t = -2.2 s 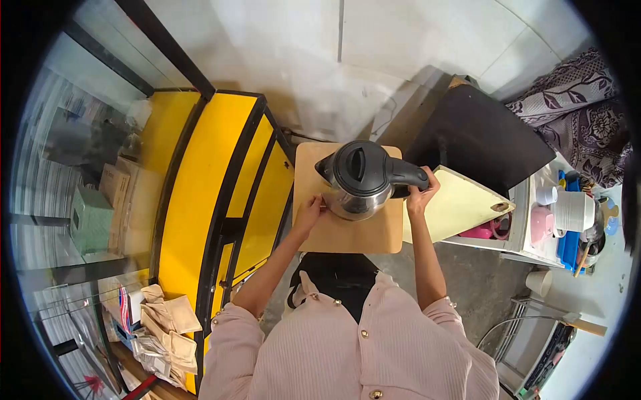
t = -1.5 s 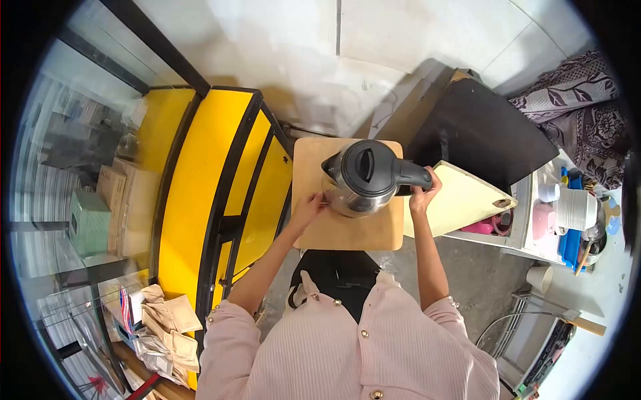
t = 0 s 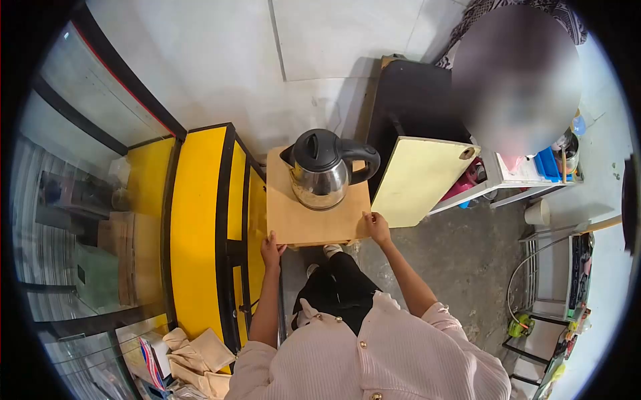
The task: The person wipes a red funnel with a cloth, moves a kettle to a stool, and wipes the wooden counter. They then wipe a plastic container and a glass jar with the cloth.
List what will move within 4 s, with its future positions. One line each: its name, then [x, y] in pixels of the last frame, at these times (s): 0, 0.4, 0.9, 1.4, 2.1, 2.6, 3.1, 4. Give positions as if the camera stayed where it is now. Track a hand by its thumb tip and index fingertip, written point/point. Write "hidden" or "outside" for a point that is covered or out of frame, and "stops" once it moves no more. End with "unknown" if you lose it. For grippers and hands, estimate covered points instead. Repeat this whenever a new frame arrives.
left hand: [273, 232]/[275, 234] [289, 215]/[273, 206] [298, 197]/[310, 196] [301, 241]/[293, 229] [367, 367]/[367, 363] [370, 395]/[366, 394] outside outside
right hand: [364, 212]/[369, 215] [367, 184]/[386, 154] [370, 165]/[365, 143] [360, 155]/[356, 139] [321, 321]/[312, 314] [322, 399]/[318, 398] outside outside

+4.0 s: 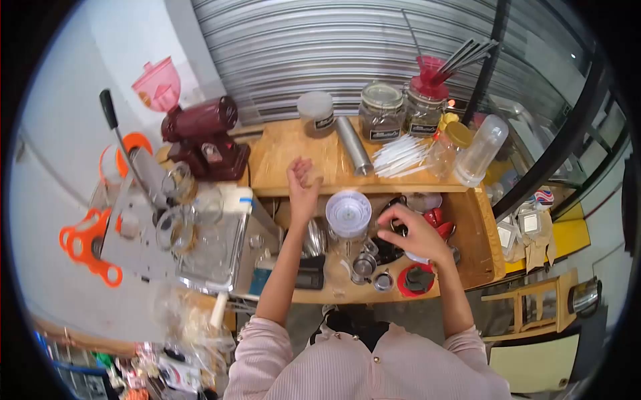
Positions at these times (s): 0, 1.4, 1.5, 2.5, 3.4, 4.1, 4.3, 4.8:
plastic container with white lid: [317, 114] [303, 152] [303, 163] [317, 255] [328, 257] [332, 255] [330, 253] [326, 247]
stainless steel cylinder: [353, 145] [444, 239] [438, 247] [388, 210] [385, 219] stops
green cloth: [418, 280] [418, 280] [418, 280] [418, 280] [418, 280] [418, 280] [416, 277] [435, 247]
left hand: [322, 177]/[300, 158] [305, 157]/[284, 143] [306, 173]/[285, 158] [324, 277]/[304, 232] [335, 278]/[314, 239] [341, 274]/[322, 235] [339, 272]/[318, 234] [336, 266]/[313, 225]
right hand: [383, 235]/[385, 223] [472, 255]/[469, 242] [461, 265]/[460, 255] [394, 216]/[400, 202] [398, 233]/[398, 217] [419, 266]/[417, 248] [421, 283]/[422, 266] [447, 239]/[441, 229]

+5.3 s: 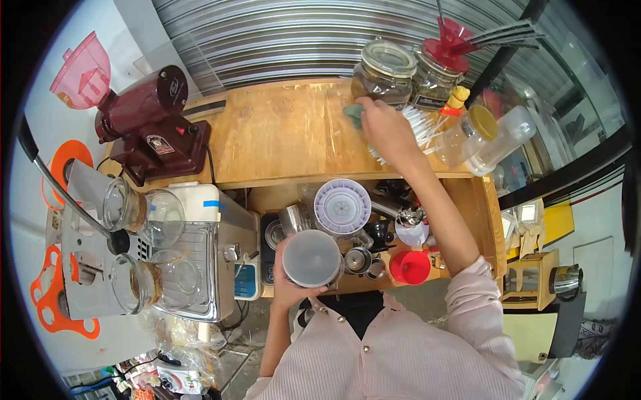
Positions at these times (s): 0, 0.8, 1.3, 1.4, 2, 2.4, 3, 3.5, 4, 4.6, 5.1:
plastic container with white lid: [312, 259] [306, 254] [299, 255] [298, 255] [289, 251] [286, 248] [276, 251] [288, 247] [285, 244] [282, 240] [276, 249]
green cloth: [355, 115] [297, 146] [240, 113] [233, 165] [225, 141] [262, 83] [254, 83] [228, 110] [220, 129] [247, 159] [302, 102]
left hand: [328, 289]/[294, 237] [319, 284]/[288, 232] [311, 284]/[279, 238] [312, 282]/[280, 236] [303, 278]/[269, 235] [300, 275]/[267, 231] [294, 275]/[257, 236] [302, 272]/[270, 232] [299, 269]/[268, 229] [298, 266]/[266, 226] [296, 275]/[256, 235]
right hand: [366, 115]/[364, 106] [321, 146]/[301, 139] [258, 109]/[238, 103] [246, 159]/[226, 158] [236, 132]/[223, 127] [270, 80]/[260, 72] [257, 81]/[252, 74] [235, 103]/[228, 101] [233, 125]/[221, 124] [265, 170]/[251, 163] [319, 114]/[314, 101]

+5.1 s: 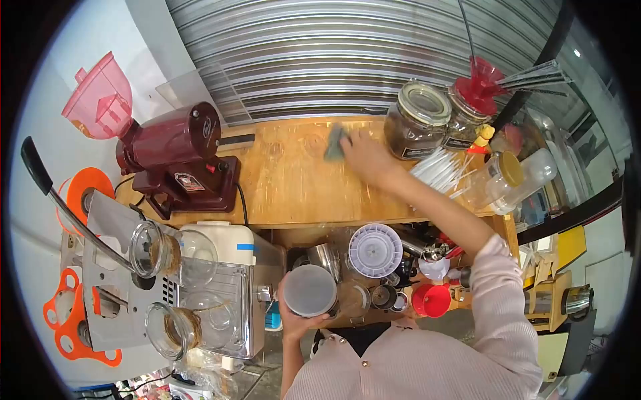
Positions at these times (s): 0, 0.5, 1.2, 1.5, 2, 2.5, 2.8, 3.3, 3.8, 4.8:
plastic container with white lid: [311, 291] [318, 293] [318, 293] [315, 301] [329, 276] [339, 279] [336, 279] [340, 274] [342, 280] [338, 258]
green cloth: [335, 142] [344, 127] [340, 146] [302, 226] [395, 246] [363, 275] [345, 281] [362, 276] [388, 276] [345, 297]
left hand: [330, 316]/[289, 276] [339, 320]/[298, 277] [338, 320]/[293, 277] [328, 328]/[284, 289] [291, 280]/[311, 259] [304, 274]/[326, 250] [309, 278]/[321, 252] [310, 276]/[323, 252] [313, 274]/[330, 251] [327, 267]/[330, 251]
right hand: [354, 156]/[348, 142] [360, 129]/[360, 118] [355, 162]/[346, 147] [321, 233]/[305, 217] [424, 242]/[389, 222] [384, 257]/[365, 239] [357, 303]/[337, 281] [386, 283]/[377, 248] [406, 257]/[386, 242] [356, 304]/[353, 276]

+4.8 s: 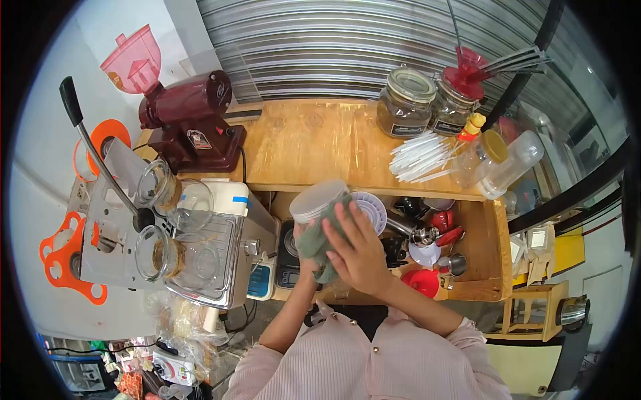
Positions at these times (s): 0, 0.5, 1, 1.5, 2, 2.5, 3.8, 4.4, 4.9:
plastic container with white lid: [322, 215] [324, 209] [333, 224] [326, 211] [327, 212] [349, 233] [356, 215] [359, 195] [362, 204]
green cloth: [320, 240] [334, 233] [378, 224] [350, 211] [364, 233] [344, 213] [370, 204] [368, 223] [399, 210]
left hand: [311, 222]/[316, 210] [324, 222]/[307, 201] [292, 230]/[310, 206] [314, 220]/[327, 201] [301, 219]/[307, 201] [339, 232]/[324, 197] [374, 235]/[346, 185] [374, 217]/[343, 179] [336, 209]/[333, 181]
right hand: [332, 252]/[329, 217] [337, 243]/[352, 202] [365, 233]/[367, 207] [344, 226]/[349, 182] [346, 253]/[356, 217] [356, 197]/[346, 170] [377, 208]/[370, 166] [373, 225]/[374, 186] [377, 238]/[391, 204]

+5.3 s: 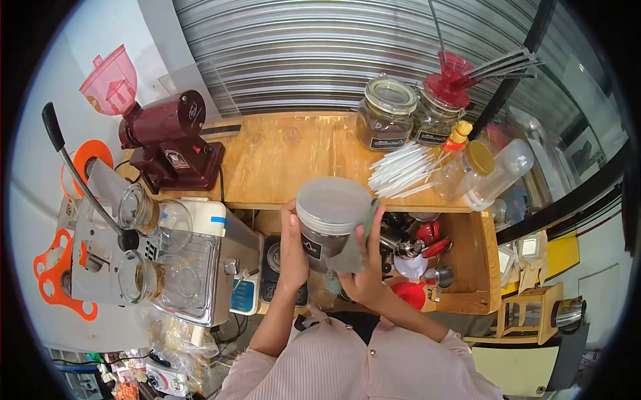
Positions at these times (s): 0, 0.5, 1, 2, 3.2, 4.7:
plastic container with white lid: [333, 222] [333, 223] [332, 212] [348, 211] [321, 224] [335, 223]
green cloth: [354, 250] [357, 205] [359, 205] [377, 227] [367, 249] [384, 237]
left hand: [298, 217]/[303, 198] [333, 243]/[318, 208] [345, 241]/[316, 197] [332, 223]/[299, 185] [349, 258]/[326, 217] [362, 257]/[328, 219]
right hand: [335, 259]/[352, 222] [377, 207]/[368, 169] [368, 208]/[364, 165] [382, 217]/[384, 198] [371, 225]/[350, 222] [397, 237]/[391, 218]

